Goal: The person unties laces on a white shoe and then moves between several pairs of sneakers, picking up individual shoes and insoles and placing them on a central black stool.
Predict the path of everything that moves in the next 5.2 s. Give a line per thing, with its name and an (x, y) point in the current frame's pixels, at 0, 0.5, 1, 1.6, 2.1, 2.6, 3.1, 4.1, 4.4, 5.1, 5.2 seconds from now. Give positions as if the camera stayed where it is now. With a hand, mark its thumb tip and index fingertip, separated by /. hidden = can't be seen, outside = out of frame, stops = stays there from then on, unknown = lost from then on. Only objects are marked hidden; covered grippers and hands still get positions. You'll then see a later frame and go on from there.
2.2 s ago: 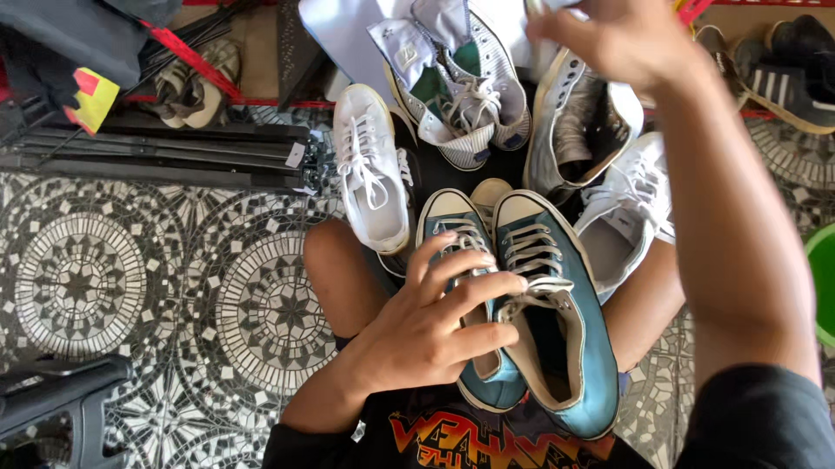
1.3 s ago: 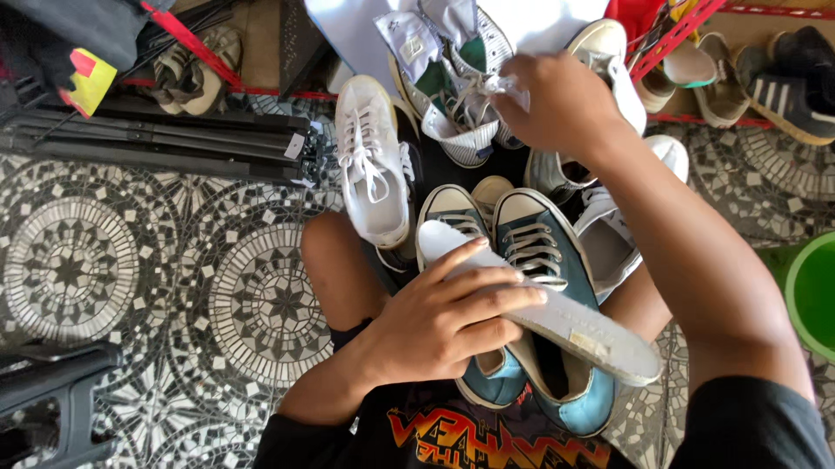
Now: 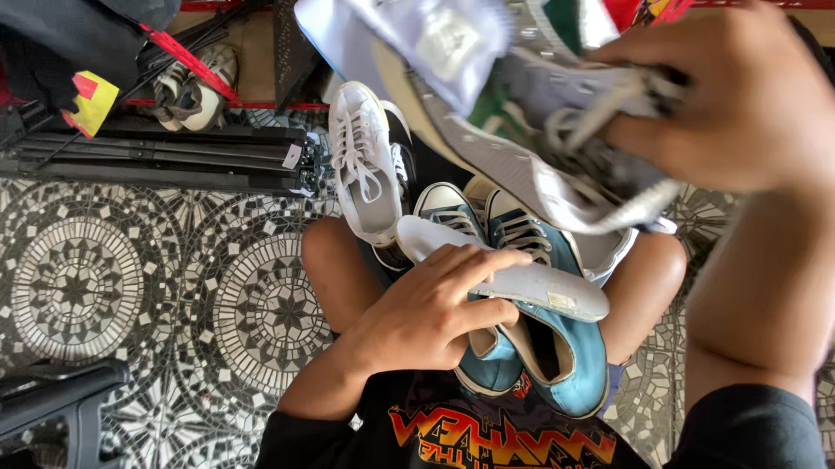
grey Converse insole: (506, 274) (500, 258) (485, 295) (410, 359) (320, 385) (267, 399) (335, 337) (309, 316) (298, 322) (265, 324) (271, 328)
teal high-top sneaker (right foot): (548, 306) (551, 300) (558, 340) (500, 379) (422, 394) (383, 404) (447, 376) (412, 376) (403, 379) (383, 379) (390, 384)
teal high-top sneaker (left foot): (467, 289) (473, 290) (458, 324) (387, 356) (320, 378) (281, 387) (335, 344) (305, 355) (299, 361) (292, 394) (296, 399)
striped high-top sneaker with star on tongue: (522, 124) (624, 162) (643, 159) (528, 117) (481, 203) (595, 223) (605, 199) (546, 219) (569, 216) (589, 390) (574, 362)
striped high-top sneaker: (594, 78) (705, 121) (713, 122) (604, 78) (534, 139) (651, 172) (685, 194) (640, 198) (648, 196) (651, 330) (652, 306)
bundled white shoelace: (594, 120) (683, 196) (697, 203) (581, 127) (557, 211) (691, 256) (642, 248) (565, 265) (588, 263) (636, 428) (634, 405)
left hand: (464, 317)/(506, 313) (494, 315)/(505, 300) (476, 373)/(486, 369) (388, 462)/(401, 452) outside outside (310, 448)/(326, 444) (254, 456)/(301, 394) (243, 445)/(291, 400) outside/(261, 395) (252, 467)/(269, 399)
right hand: (622, 117)/(590, 61) (696, 191)/(678, 152) (703, 203)/(691, 168) (597, 140)/(584, 97) (586, 204)/(543, 161) (685, 242)/(656, 215) (651, 253)/(661, 211) (553, 275)/(609, 212) (614, 279)/(636, 217) (680, 430)/(662, 367) (673, 402)/(656, 343)

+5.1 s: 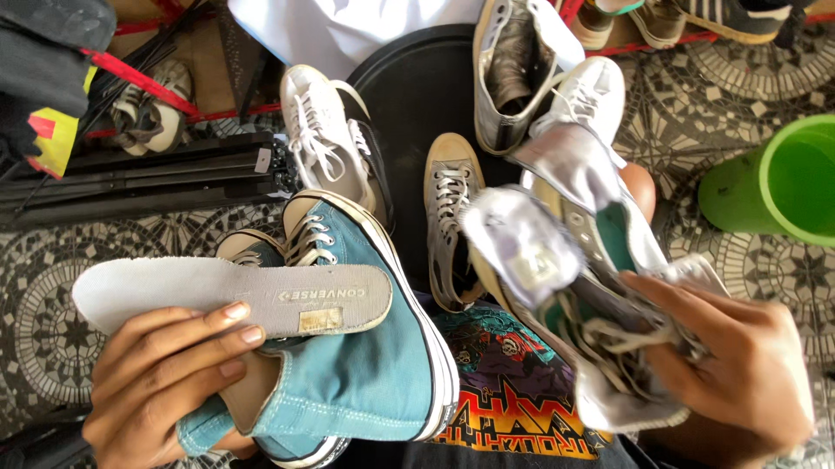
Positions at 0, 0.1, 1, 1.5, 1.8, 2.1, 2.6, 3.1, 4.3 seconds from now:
grey Converse insole: (235, 297) (240, 298) (280, 265) (285, 263) (271, 267) (236, 286) (215, 302) (216, 302) (249, 255)
teal high-top sneaker (right foot): (363, 332) (368, 335) (396, 313) (399, 308) (390, 311) (364, 321) (347, 326) (344, 331) (331, 215)
teal high-top sneaker (left foot): (274, 358) (277, 361) (312, 341) (316, 339) (308, 343) (280, 357) (262, 369) (259, 369) (229, 218)
striped high-top sneaker with star on tongue: (568, 313) (546, 286) (551, 114) (558, 119) stops
striped high-top sneaker: (620, 248) (614, 221) (614, 97) (626, 109) stops
grey laced high-top sneaker: (454, 219) (454, 219) (454, 219) (454, 219) (454, 219) (454, 219) (451, 240) (460, 175) outside
bundled white shoelace: (620, 341) (612, 318) (583, 144) (592, 151) (601, 152) stops
left hand: (245, 441)/(244, 364) (241, 425)/(251, 366) (276, 333)/(294, 321) (289, 335)/(295, 318) (262, 331)/(286, 322) (230, 414)/(244, 346) (226, 410)/(226, 362) (246, 430)/(237, 360) (251, 288)/(274, 278)
right hand: (660, 335)/(634, 279) (648, 309)/(623, 255) (577, 147)/(595, 93) (596, 148)/(648, 89) (614, 175)/(681, 114) (460, 324)/(465, 276) (454, 314)/(468, 310) (493, 293)/(508, 277) outside

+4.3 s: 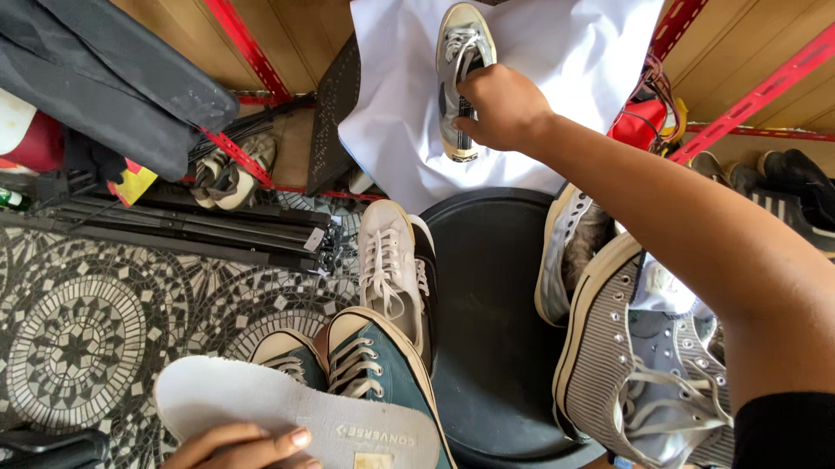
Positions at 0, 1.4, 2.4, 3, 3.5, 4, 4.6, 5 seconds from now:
grey Converse insole: (298, 419) outside outside outside outside outside outside (507, 351)
teal high-top sneaker (right foot): (388, 391) outside outside outside outside outside outside (571, 447)
teal high-top sneaker (left foot): (290, 371) outside outside outside outside outside outside (478, 465)
striped high-top sneaker with star on tongue: (626, 358) (632, 340) (466, 250) (458, 264) (465, 264) (470, 264) (490, 288) (490, 288)
striped high-top sneaker: (705, 371) (698, 350) (527, 248) (514, 258) (515, 242) (520, 237) (530, 269) (530, 269)
grey laced high-top sneaker: (466, 81) (459, 138) stops
bundled white shoelace: (672, 404) (662, 389) (504, 272) (474, 266) (481, 263) (494, 273) (519, 294) hidden
left hand: (289, 463)/(315, 454) outside outside outside outside outside outside (504, 426)/(505, 410)
right hand: (457, 123)/(477, 109) (654, 395)/(692, 357) (516, 280)/(506, 247) (493, 280)/(487, 247) (499, 270)/(494, 239) (505, 277)/(492, 244) outside/(558, 406) outside/(602, 390)

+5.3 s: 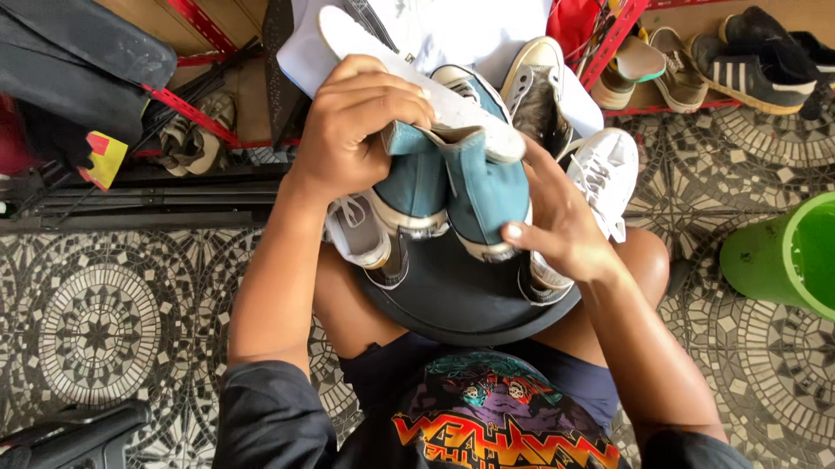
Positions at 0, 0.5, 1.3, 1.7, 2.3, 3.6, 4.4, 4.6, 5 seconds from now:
grey Converse insole: (424, 91) (413, 105) (402, 112) (398, 111) (406, 145) (408, 160) stops
teal high-top sneaker (right foot): (483, 167) (454, 134) (431, 127) (408, 124) (435, 193) (592, 238) outside outside outside
teal high-top sneaker (left foot): (410, 169) (401, 164) (392, 150) (386, 149) (381, 155) (389, 157) (389, 152) stops
left hand: (378, 120)/(423, 126) (384, 130)/(409, 151) (365, 176)/(409, 149) (365, 172)/(396, 126) (364, 149)/(389, 141) (366, 168)/(398, 156) (374, 172)/(397, 159) (364, 180)/(397, 161) (364, 183)/(397, 160)
right hand: (510, 231)/(502, 132) (476, 232)/(494, 144) (441, 225)/(463, 172) (477, 208)/(500, 173) (562, 268)/(568, 243) (644, 301)/(711, 273) (459, 71)/(479, 41) (435, 19)/outside (415, 10)/outside

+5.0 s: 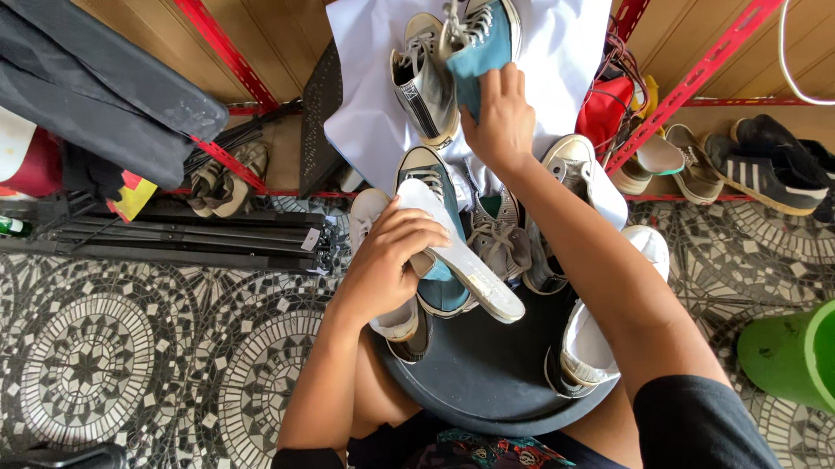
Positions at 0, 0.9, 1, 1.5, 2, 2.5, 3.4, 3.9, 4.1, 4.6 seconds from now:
grey Converse insole: (459, 254) (456, 252) (455, 252) (450, 241) (511, 217) (501, 229) stops
teal high-top sneaker (right foot): (484, 55) (415, 131) stops
teal high-top sneaker (left foot): (434, 234) (433, 241) (431, 241) (430, 250) (424, 244) (423, 239) (510, 54) (465, 34) (463, 38) (465, 58)
left hand: (407, 265)/(444, 249) (408, 262)/(449, 244) (413, 262)/(448, 246) (408, 266)/(439, 230) (407, 267)/(412, 228) (418, 236)/(421, 228) (427, 171)/(409, 125) (418, 176)/(404, 143) (422, 181)/(410, 148) (401, 203)/(389, 169)
right hand: (464, 105)/(485, 88) (466, 291)/(466, 250) (468, 296)/(464, 258) (474, 304)/(471, 252) (506, 271)/(528, 229) (428, 304)/(455, 244) (556, 96)/(553, 61) (494, 40)/(514, 36) (483, 45)/(506, 40) (485, 94)/(535, 34)

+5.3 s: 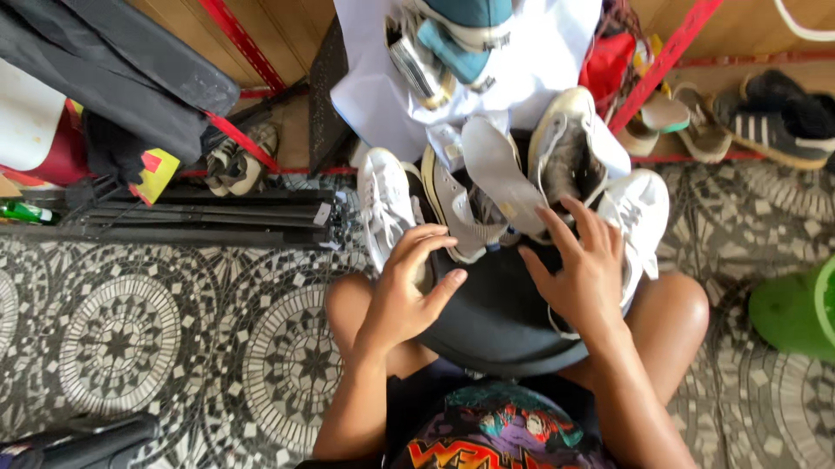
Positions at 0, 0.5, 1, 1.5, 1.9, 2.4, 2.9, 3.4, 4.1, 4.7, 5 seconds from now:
grey Converse insole: (504, 176) (522, 187) (488, 279) (495, 281) (526, 291) (546, 291) (580, 276) (583, 271) (592, 268) (600, 261) (605, 264)
striped high-top sneaker with star on tongue: (457, 198) (457, 198) (457, 198) (457, 198) (457, 198) (460, 187) (471, 229) (475, 245) (476, 251) stops
bundled white shoelace: hidden hidden (498, 189) (498, 189) (498, 189) (498, 189) (495, 241) (501, 267) (504, 280) (432, 177) (478, 227)
left hand: (463, 273)/(455, 242) (500, 329)/(495, 296) (479, 297)/(479, 297) (487, 302)/(488, 288) (514, 286)/(496, 239) (478, 227)/(477, 227) (478, 297)/(487, 302) (499, 321)/(487, 319) (483, 290)/(476, 288) (435, 183)/(434, 176) (494, 268)/(488, 248)
right hand: (523, 249)/(539, 206) (535, 246)/(540, 233) (481, 375)/(485, 348) (486, 329)/(511, 284) (510, 338)/(537, 297) (533, 340)/(552, 307) (557, 330)/(580, 297) (562, 329)/(592, 285) (566, 327)/(599, 284) (576, 314)/(606, 282) (577, 313)/(609, 283)

